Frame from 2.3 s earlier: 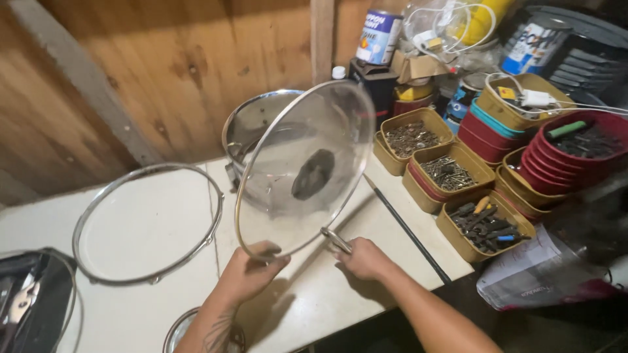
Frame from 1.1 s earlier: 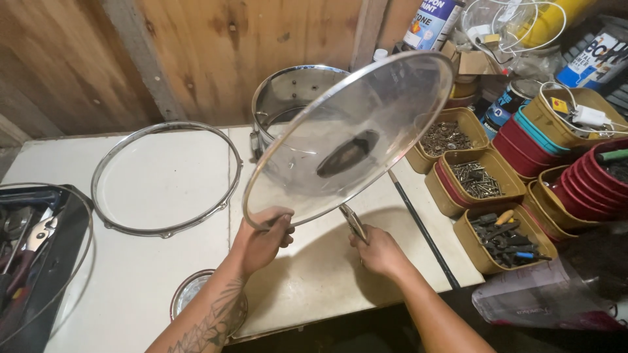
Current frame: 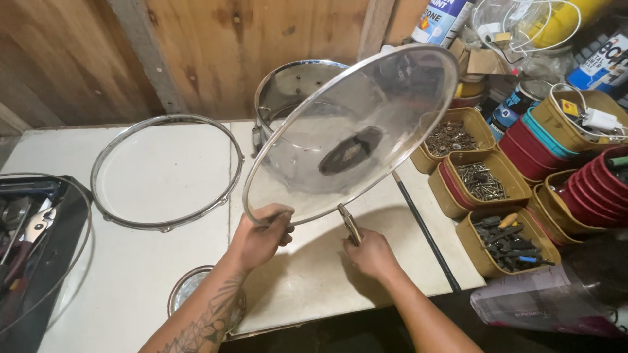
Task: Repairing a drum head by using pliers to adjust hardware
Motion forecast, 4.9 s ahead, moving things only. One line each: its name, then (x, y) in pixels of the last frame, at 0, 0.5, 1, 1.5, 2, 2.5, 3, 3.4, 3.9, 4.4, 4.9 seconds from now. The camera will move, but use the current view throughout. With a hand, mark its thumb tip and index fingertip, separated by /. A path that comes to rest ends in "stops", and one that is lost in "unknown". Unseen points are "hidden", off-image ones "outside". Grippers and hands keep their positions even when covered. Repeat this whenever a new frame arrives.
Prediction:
clear drum head with black center patch: (350, 141) (356, 148) (361, 153) (353, 141) (352, 144) (357, 147) (355, 146) (363, 155) (357, 149) (359, 151) (356, 145)
metal pliers: (351, 227) (351, 227) (359, 225) (362, 223) (356, 224) (356, 224) (360, 223) (362, 220) (360, 222) (359, 221) (366, 217)
right hand: (344, 245)/(351, 250) (343, 240)/(348, 244) (355, 239)/(355, 245) (359, 237)/(363, 247) (351, 238)/(356, 243) (347, 241)/(355, 244) (356, 237)/(358, 244) (358, 234)/(362, 243) (353, 237)/(357, 241) (352, 233)/(359, 238) (362, 233)/(365, 237)

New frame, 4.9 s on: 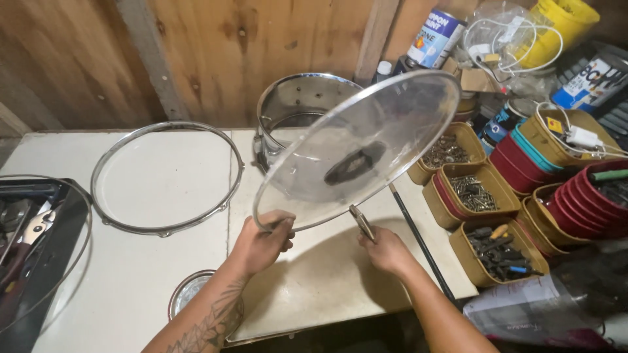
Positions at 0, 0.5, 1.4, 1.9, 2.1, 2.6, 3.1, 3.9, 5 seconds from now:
metal pliers: (363, 225) (362, 224) (360, 228) (360, 227) (361, 229) (351, 234) (358, 229) (353, 233) (362, 228)
left hand: (290, 223)/(300, 227) (287, 222)/(297, 223) (289, 224)/(298, 225) (291, 225)/(300, 227) (299, 233)/(300, 224) (292, 226)/(303, 228) stops
right hand: (359, 241)/(362, 244) (360, 238)/(362, 242) (354, 243)/(360, 245) (354, 241)/(358, 242) (349, 245)/(358, 246) (343, 244)/(347, 252) (354, 245)/(355, 251) (347, 245)/(354, 249) (358, 241)/(362, 245)

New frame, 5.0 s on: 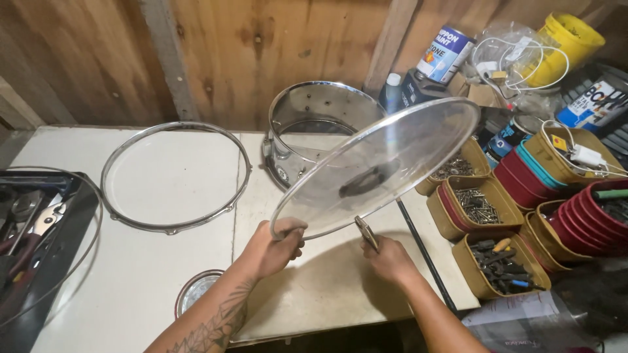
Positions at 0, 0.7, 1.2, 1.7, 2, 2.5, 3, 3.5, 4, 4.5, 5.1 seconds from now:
clear drum head with black center patch: (371, 173) (362, 165) (369, 172) (370, 174) (368, 170) (365, 169) (366, 171) (370, 175) (360, 166) stops

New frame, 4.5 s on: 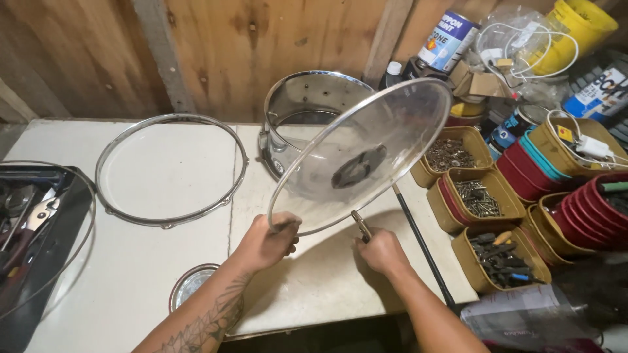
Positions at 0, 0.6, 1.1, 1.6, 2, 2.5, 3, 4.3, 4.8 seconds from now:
clear drum head with black center patch: (359, 160) (356, 160) (353, 155) (355, 157) (353, 155) (362, 161) (359, 159) (369, 164) (370, 167)
right hand: (355, 242)/(366, 245) (364, 240)/(369, 245) (366, 235)/(373, 243) (362, 238)/(369, 247) (363, 242)/(370, 249) (366, 244)/(374, 245) (373, 241)/(374, 246) (371, 241)/(372, 250) (365, 244)/(373, 247)

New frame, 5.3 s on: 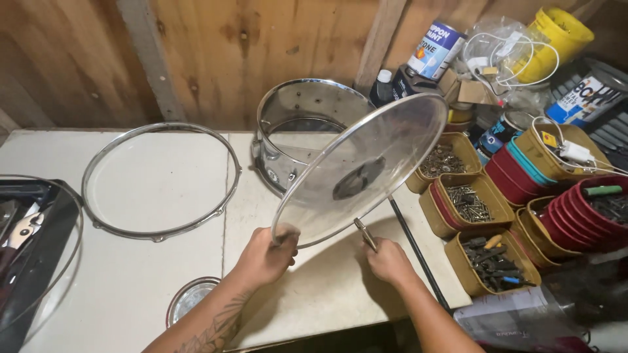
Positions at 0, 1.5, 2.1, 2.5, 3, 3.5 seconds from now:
clear drum head with black center patch: (359, 173) (367, 175) (338, 187) (337, 181) (343, 185) (339, 181)
left hand: (293, 240)/(300, 244) (303, 243)/(300, 238) (280, 232)/(272, 207) (277, 210)/(283, 214) (279, 214)/(285, 221) (272, 213)/(281, 218)

